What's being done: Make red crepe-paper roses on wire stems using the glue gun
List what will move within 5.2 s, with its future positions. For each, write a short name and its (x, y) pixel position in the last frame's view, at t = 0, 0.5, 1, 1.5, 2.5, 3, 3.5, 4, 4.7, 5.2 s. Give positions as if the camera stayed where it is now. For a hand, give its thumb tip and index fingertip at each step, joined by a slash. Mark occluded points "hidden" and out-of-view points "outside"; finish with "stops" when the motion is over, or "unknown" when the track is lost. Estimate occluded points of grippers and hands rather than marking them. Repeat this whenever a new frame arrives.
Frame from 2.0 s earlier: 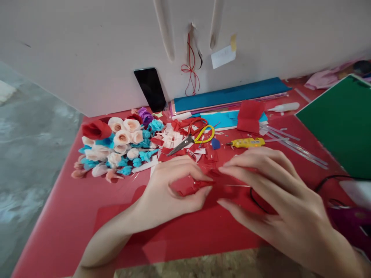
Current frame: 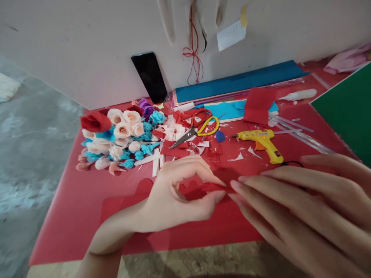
red crepe-paper rosebud on a wire stem: (216, 188) (215, 184) (218, 188) (221, 187) (211, 162) (209, 158) (216, 161) (219, 163) (218, 163) (210, 156)
left hand: (223, 192)/(225, 190) (219, 188)/(224, 183) (225, 193)/(227, 185) (227, 199)/(230, 182) (216, 176)/(216, 178) (216, 167)/(212, 170) (222, 173)/(218, 173) (223, 176)/(223, 178) (222, 174)/(225, 176) (212, 166)/(212, 169)
right hand: (243, 202)/(231, 198) (241, 186)/(235, 188) (243, 186)/(237, 190) (246, 191)/(243, 194) (246, 169)/(254, 188) (265, 129)/(256, 127) (238, 175)/(232, 180) (235, 172)/(232, 180) (235, 174)/(233, 182) (240, 146)/(242, 155)

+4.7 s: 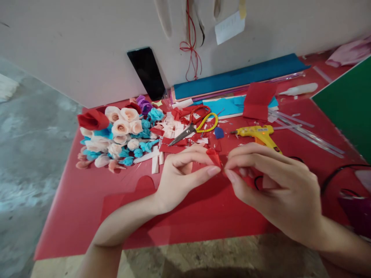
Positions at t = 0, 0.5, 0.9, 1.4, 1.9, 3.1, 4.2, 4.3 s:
red crepe-paper rosebud on a wire stem: (214, 158) (205, 151) (209, 152) (226, 166) (232, 167) stops
left hand: (219, 169)/(221, 171) (208, 160)/(208, 164) (212, 158)/(212, 163) (226, 175)/(226, 181) (225, 177)/(227, 179) (226, 178)/(227, 180) (222, 175)/(227, 177) (222, 176)/(227, 178)
right hand: (232, 168)/(229, 176) (238, 141)/(240, 151) (247, 141)/(238, 138) (231, 179)/(232, 176) (231, 179)/(231, 178) (234, 178)/(233, 179) (232, 183)/(234, 178) (232, 185)/(234, 178)

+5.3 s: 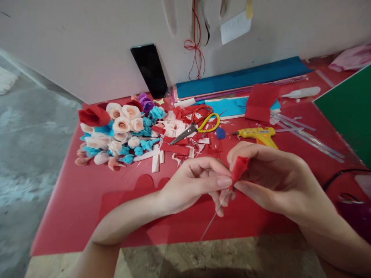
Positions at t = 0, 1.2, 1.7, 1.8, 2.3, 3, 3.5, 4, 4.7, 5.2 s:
red crepe-paper rosebud on a wire stem: (239, 169) (240, 168) (237, 166) (235, 164) (236, 164) (234, 163) (235, 162) (234, 161) (237, 165) (232, 162)
left hand: (227, 179)/(231, 181) (228, 178)/(228, 179) (226, 174)/(230, 176) (224, 172)/(228, 176) (224, 173)/(229, 177) (225, 174)/(228, 177) (224, 172)/(227, 176) (225, 170)/(227, 173) (228, 175)/(230, 180) (222, 171)/(227, 176)
right hand: (233, 190)/(239, 177) (234, 186)/(241, 177) (232, 177)/(234, 171) (235, 176)/(232, 165) (239, 172)/(235, 175) (262, 167)/(261, 179) (240, 168)/(234, 174) (253, 161)/(247, 165) (245, 174)/(239, 174) unknown

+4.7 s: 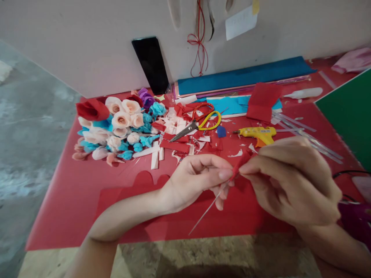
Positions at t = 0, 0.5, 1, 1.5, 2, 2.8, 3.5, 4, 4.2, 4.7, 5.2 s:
red crepe-paper rosebud on a wire stem: (241, 161) (236, 159) (234, 158) (240, 164) (231, 160) (216, 150) stops
left hand: (231, 171)/(234, 177) (226, 167)/(230, 173) (225, 166)/(228, 172) (228, 167)/(234, 176) (231, 173)/(238, 177) (212, 154)/(230, 156) (213, 153)/(222, 160) (214, 154)/(226, 156) stops

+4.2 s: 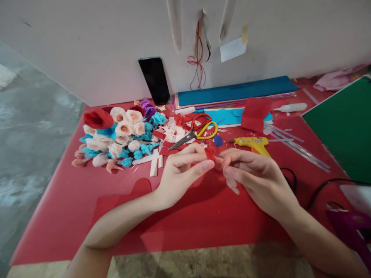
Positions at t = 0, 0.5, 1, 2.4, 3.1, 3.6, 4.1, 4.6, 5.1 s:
red crepe-paper rosebud on a wire stem: (211, 155) (211, 157) (210, 157) (210, 156) (213, 160) (213, 162) (232, 157) (222, 157) (235, 173)
left hand: (209, 162)/(220, 164) (211, 165)/(222, 165) (210, 164)/(222, 165) (209, 162)/(220, 164) (204, 164)/(228, 163) (212, 167)/(229, 165) (192, 157)/(207, 159) (187, 189)/(189, 187) (187, 178)/(188, 182)
right hand: (226, 169)/(224, 169) (233, 163)/(228, 173) (222, 179)/(227, 171) (221, 156)/(216, 155) (216, 174)/(214, 187) (214, 176)/(207, 184) (224, 170)/(221, 180) (223, 170)/(222, 173) (226, 174)/(219, 180)

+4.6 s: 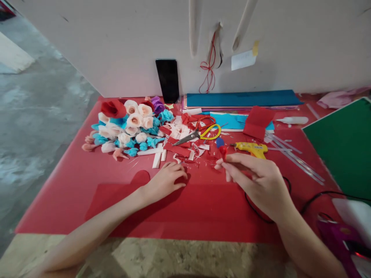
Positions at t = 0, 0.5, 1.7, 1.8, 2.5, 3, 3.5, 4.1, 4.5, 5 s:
red crepe-paper rosebud on a wire stem: (223, 152) (233, 166) (232, 172) (233, 174) (230, 169) (233, 169) (231, 169) stops
red crepe-paper petal: (184, 176) (187, 173) (220, 167) (221, 169) (220, 169) (224, 172) (226, 175) stops
left hand: (186, 183)/(188, 182) (188, 171)/(189, 175) (219, 170)/(240, 170) (218, 171)/(241, 173) (226, 176)/(235, 177) (212, 172)/(235, 180) (224, 179)/(232, 176) (224, 177)/(232, 173) (224, 179)/(232, 174) (223, 177)/(229, 176)
right hand: (223, 164)/(221, 166) (226, 167)/(219, 170) (222, 180)/(217, 185) (223, 182)/(220, 187) (222, 183)/(221, 187) (224, 179)/(223, 193) (220, 183)/(216, 192) (218, 182)/(214, 188) (220, 180)/(217, 183) (223, 181)/(221, 184)

